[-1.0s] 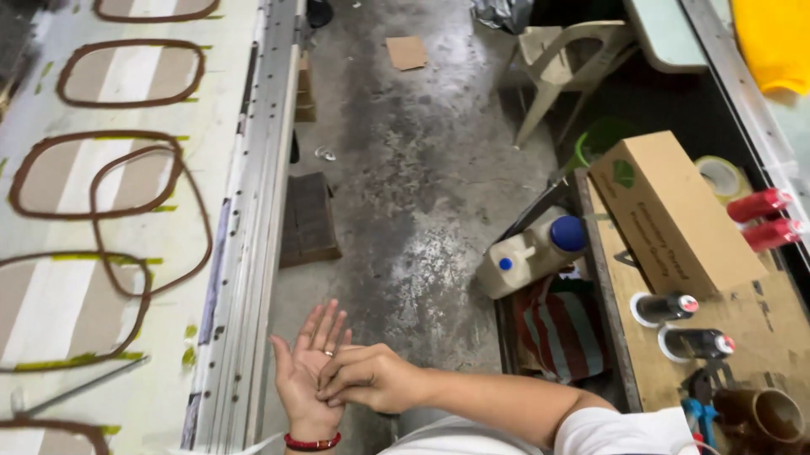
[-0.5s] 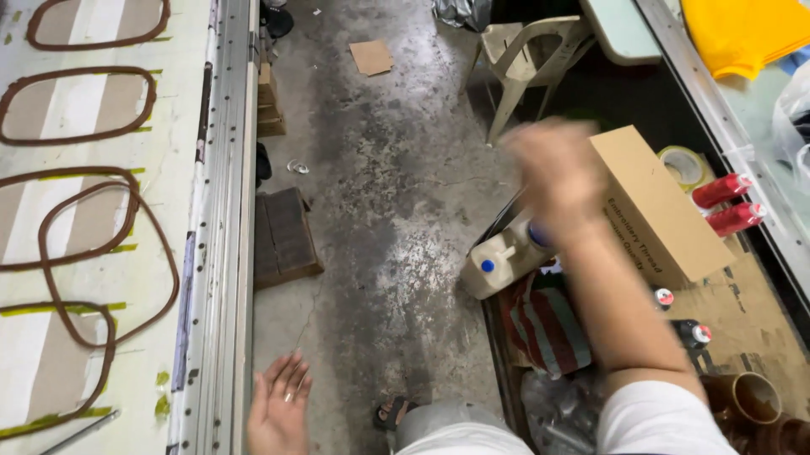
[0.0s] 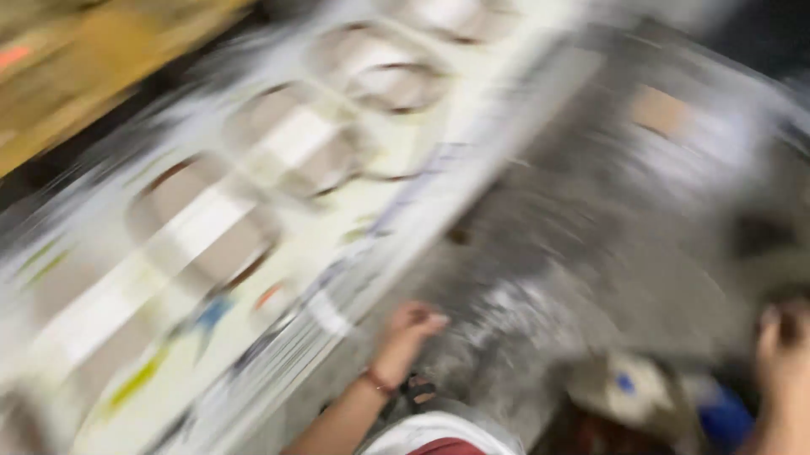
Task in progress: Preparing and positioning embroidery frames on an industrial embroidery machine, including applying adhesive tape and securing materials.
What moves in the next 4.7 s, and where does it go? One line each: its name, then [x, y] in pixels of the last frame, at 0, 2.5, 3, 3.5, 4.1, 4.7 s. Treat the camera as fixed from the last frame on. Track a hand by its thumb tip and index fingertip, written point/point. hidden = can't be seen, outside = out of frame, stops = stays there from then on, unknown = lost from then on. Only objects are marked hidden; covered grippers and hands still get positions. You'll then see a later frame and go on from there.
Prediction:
roll of double-sided tape: hidden hidden hidden hidden outside [98, 388]

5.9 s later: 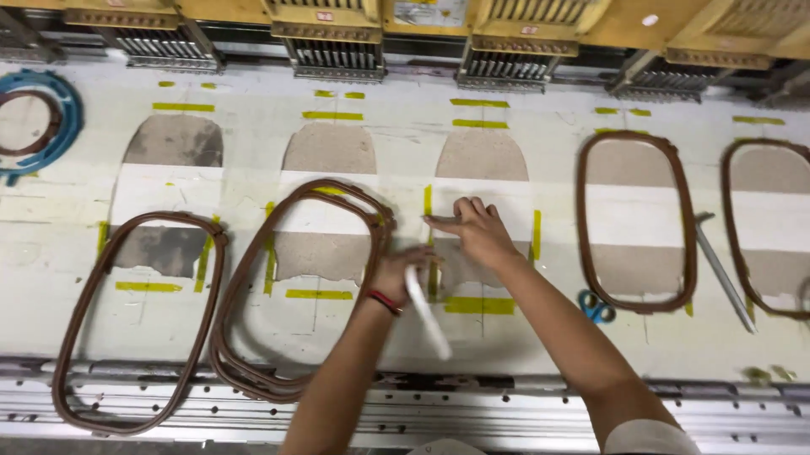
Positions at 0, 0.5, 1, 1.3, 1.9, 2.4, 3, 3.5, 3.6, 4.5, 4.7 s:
roll of double-sided tape: [418, 272] [399, 332] [535, 356] [579, 345] [567, 280] [569, 277] [572, 279] [423, 357] [391, 369] [378, 376] [378, 376]
left hand: [418, 254]/[423, 256] [400, 316]/[414, 286] [528, 366]/[566, 346] [568, 338]/[558, 295] [534, 255]/[548, 254] [538, 253]/[552, 252] [541, 257]/[546, 256] [432, 359]/[427, 309] [409, 370]/[400, 332] [444, 302]/[444, 307] [446, 294]/[444, 299]
right hand: [460, 236]/[430, 226] [430, 371]/[394, 384] [578, 378]/[590, 341] [605, 301]/[598, 290] [536, 195]/[536, 187] [530, 187]/[534, 183] [576, 242]/[545, 236] [548, 305]/[526, 293] [543, 321]/[525, 302] [465, 293]/[456, 285] [477, 290]/[470, 276]

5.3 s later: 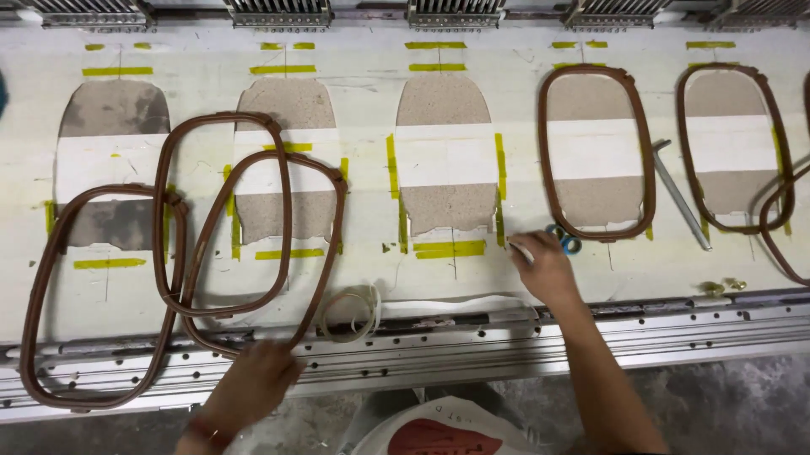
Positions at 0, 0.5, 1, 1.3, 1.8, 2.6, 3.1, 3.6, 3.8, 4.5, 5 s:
roll of double-sided tape: [348, 313] [355, 312] [349, 312] [363, 285] [351, 313] stops
small dark thread snips: [520, 250] [438, 237] [424, 234] [449, 210] [460, 301] [418, 230] [441, 339] [443, 236] [443, 239] [457, 267] [438, 238]
left hand: [305, 361]/[302, 362] [370, 313]/[368, 317] [383, 318]/[381, 320] [386, 271]/[385, 260] [425, 351]/[421, 361] [376, 359]/[366, 371] [387, 343]/[386, 346] [401, 339]/[402, 342] [401, 339]/[401, 339] [399, 336]/[398, 356] [400, 339]/[399, 358]
right hand: [507, 252]/[508, 236] [449, 240]/[437, 236] [409, 241]/[421, 231] [431, 220]/[439, 216] [447, 310]/[443, 298] [428, 236]/[397, 239] [433, 348]/[428, 344] [452, 252]/[428, 234] [450, 251]/[426, 241] [461, 275]/[447, 256] [454, 244]/[427, 242]

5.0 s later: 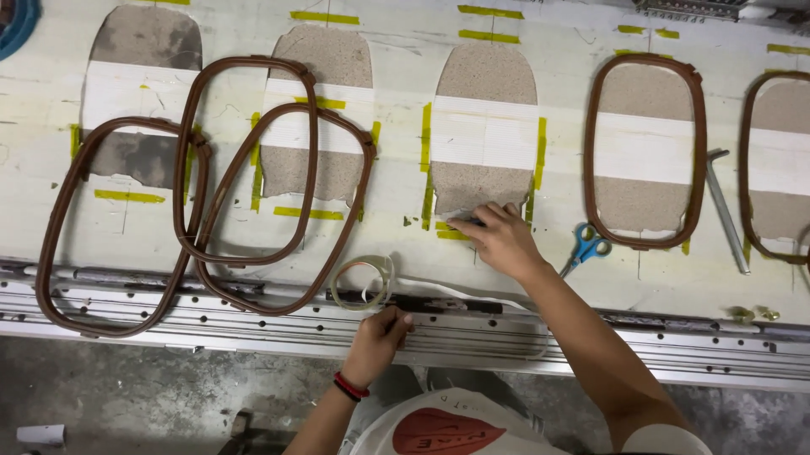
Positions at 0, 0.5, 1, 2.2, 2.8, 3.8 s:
small dark thread snips: [461, 220] [457, 218] [458, 218] [524, 260] [534, 244] [525, 298]
left hand: [409, 317]/[406, 335] [415, 313]/[414, 329] [416, 312]/[416, 329] [452, 298]/[460, 282] [387, 397]/[382, 412] [401, 353]/[410, 354]
right hand: [477, 228]/[451, 222] [458, 228]/[441, 222] [460, 223]/[448, 219] [504, 267]/[515, 259] [535, 256]/[527, 230] [519, 308]/[507, 279]

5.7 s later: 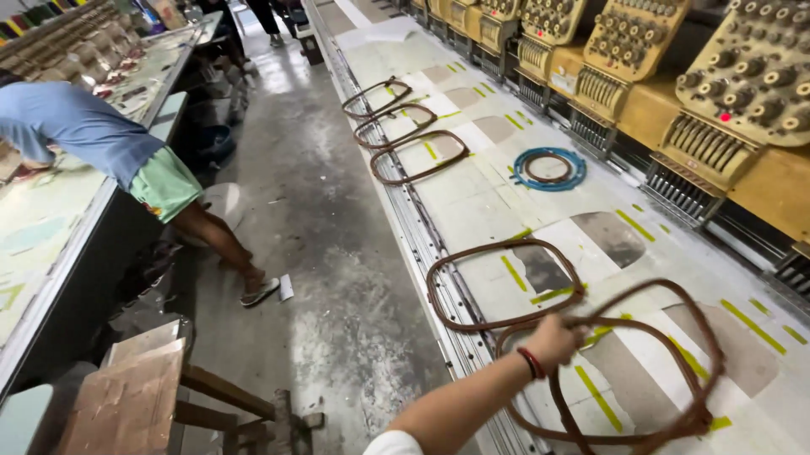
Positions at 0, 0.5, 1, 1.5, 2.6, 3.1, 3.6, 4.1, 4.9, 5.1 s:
brown oblong embroidery hoop: [637, 364] [716, 441] outside outside outside outside outside stops
left hand: [588, 332]/[592, 327] [675, 384]/[677, 376] [722, 432]/[727, 431] outside outside outside outside outside outside outside

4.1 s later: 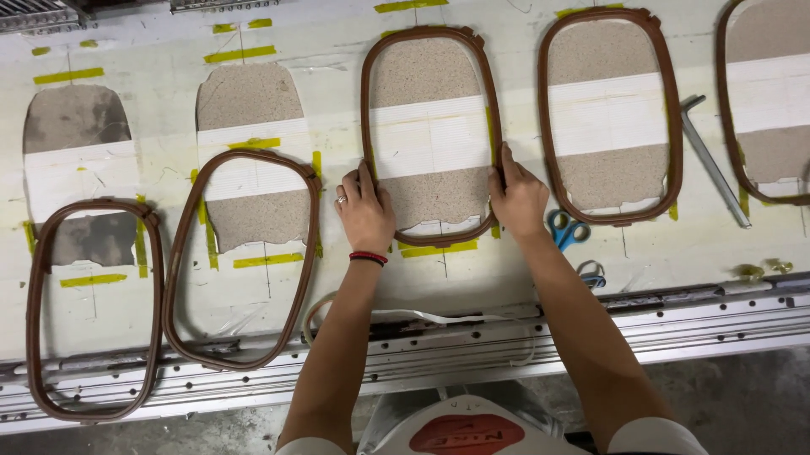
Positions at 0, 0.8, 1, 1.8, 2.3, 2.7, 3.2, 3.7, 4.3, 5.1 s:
L-shaped metal wrench: [714, 162] [714, 162] [714, 162] [714, 162] [703, 146] [478, 68] [442, 45] [406, 49] [386, 185] [508, 254]
left hand: [379, 190]/[363, 165] [380, 189]/[363, 164] [380, 189]/[362, 164] [383, 185]/[368, 158] [374, 189]/[367, 157] [378, 186]/[367, 155] [373, 186]/[362, 155] [365, 186]/[357, 162] [343, 188]/[344, 183] [373, 189]/[361, 178]
right hand: [494, 169]/[503, 144] [493, 169]/[504, 145] [494, 168]/[504, 143] [493, 168]/[505, 147] [725, 183]/[738, 179] [516, 106]/[504, 66] [472, 80]/[451, 50] [451, 92]/[426, 61] [443, 200]/[409, 188] [547, 287]/[527, 267]

